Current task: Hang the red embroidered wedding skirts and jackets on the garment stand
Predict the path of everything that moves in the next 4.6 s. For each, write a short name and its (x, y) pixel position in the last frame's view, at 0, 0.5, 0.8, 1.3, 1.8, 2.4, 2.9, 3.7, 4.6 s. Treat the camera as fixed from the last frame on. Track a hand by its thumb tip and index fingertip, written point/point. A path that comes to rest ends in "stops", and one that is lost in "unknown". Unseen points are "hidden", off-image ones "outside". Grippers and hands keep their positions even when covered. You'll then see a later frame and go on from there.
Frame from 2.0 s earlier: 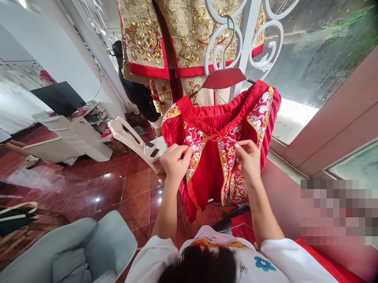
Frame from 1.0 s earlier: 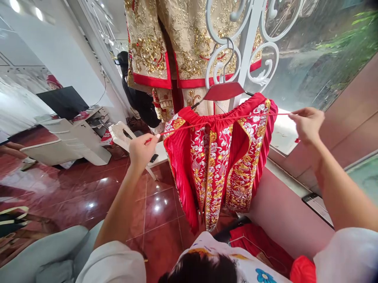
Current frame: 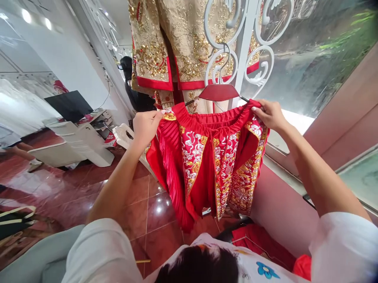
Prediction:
left hand: (163, 111)/(154, 125) (178, 130)/(173, 125) (215, 146)/(211, 153) (210, 139)/(212, 139) (219, 138)/(209, 143) (203, 118)/(192, 123) (199, 122)/(199, 131) (201, 116)/(186, 121) (202, 104)/(202, 107)
right hand: (251, 110)/(251, 111) (268, 94)/(271, 105) (266, 99)/(264, 111) (257, 110)/(260, 98) (229, 127)/(227, 131) (251, 119)/(255, 124) (250, 119)/(247, 122) (243, 108)/(261, 116) (237, 116)/(233, 115)

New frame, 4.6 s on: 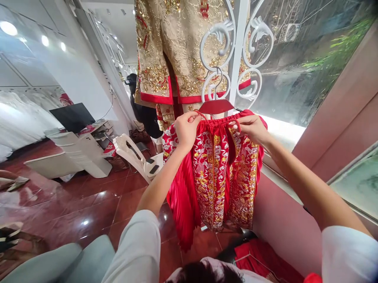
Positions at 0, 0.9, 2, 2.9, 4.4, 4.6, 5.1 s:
left hand: (199, 116)/(200, 119) (211, 129)/(209, 131) (210, 129)/(207, 130) (216, 131)/(215, 129) (208, 120)/(208, 113) (208, 118)/(211, 117) (208, 128)/(208, 120)
right hand: (232, 127)/(229, 126) (215, 124)/(214, 129) (227, 130)/(229, 132) (229, 127)/(229, 122) (231, 121)/(227, 121) (238, 115)/(234, 122) (243, 127)/(241, 130)

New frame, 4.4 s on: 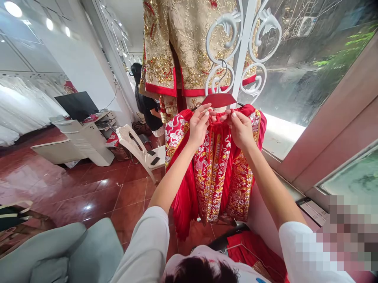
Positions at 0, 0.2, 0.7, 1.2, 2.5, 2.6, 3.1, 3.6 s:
left hand: (209, 112)/(210, 105) (210, 110)/(213, 109) (209, 121)/(209, 113) (220, 127)/(219, 133) (168, 126)/(168, 121) (170, 126)/(173, 125) (175, 129)/(166, 125) (178, 159)/(173, 160)
right hand: (232, 114)/(227, 114) (239, 108)/(235, 116) (243, 121)/(241, 125) (245, 116)/(243, 121) (250, 106)/(252, 109) (238, 103)/(244, 104) (230, 103)/(243, 111) (236, 147)/(251, 136)

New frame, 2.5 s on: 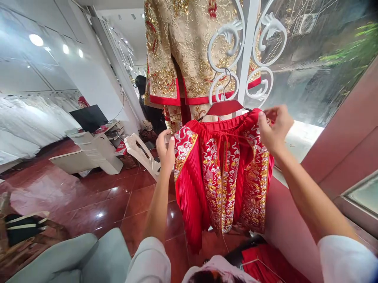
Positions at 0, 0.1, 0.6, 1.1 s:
left hand: (174, 138)/(173, 132) (176, 137)/(178, 135) (180, 139)/(172, 135) (185, 170)/(180, 170)
right hand: (259, 112)/(261, 116) (246, 109)/(251, 110) (236, 110)/(251, 118) (246, 154)/(261, 143)

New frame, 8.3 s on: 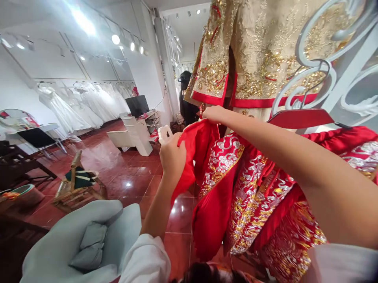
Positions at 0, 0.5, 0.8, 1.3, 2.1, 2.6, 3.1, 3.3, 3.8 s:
red embroidered jacket: (192, 153) (244, 172) (246, 177) (217, 174) (239, 184) (237, 187) (241, 176) (240, 178) (234, 179)
left hand: (180, 139)/(186, 135) (300, 203)/(298, 178) (230, 199)/(218, 177) (185, 155)/(188, 146) (234, 163)/(224, 143) (234, 159)/(229, 145) (229, 166)/(218, 146) (221, 163)/(222, 148) (215, 154)/(215, 144)
right hand: (210, 118)/(206, 119) (258, 106)/(256, 113) (258, 117)/(257, 122) (263, 117)/(242, 121) (260, 128)/(257, 133) (245, 146)/(245, 142) (260, 125)/(260, 125) (260, 137)/(262, 132) (253, 144)/(260, 137)

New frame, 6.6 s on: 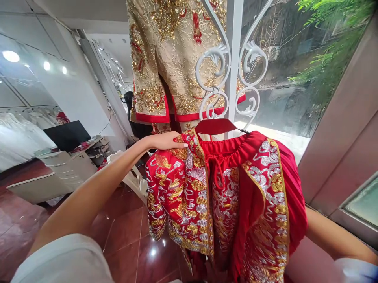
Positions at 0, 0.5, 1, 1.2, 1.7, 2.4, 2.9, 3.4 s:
red embroidered jacket: (180, 193) (175, 194) (180, 185) (180, 184) (186, 179) (187, 183) (185, 187) (188, 192)
left hand: (188, 147)/(181, 150) (187, 149)/(183, 151) (188, 147)/(187, 148) (189, 147)/(185, 146) (190, 146)/(187, 144) (194, 134)/(193, 143) (193, 137)/(186, 143) (194, 132)/(194, 147)

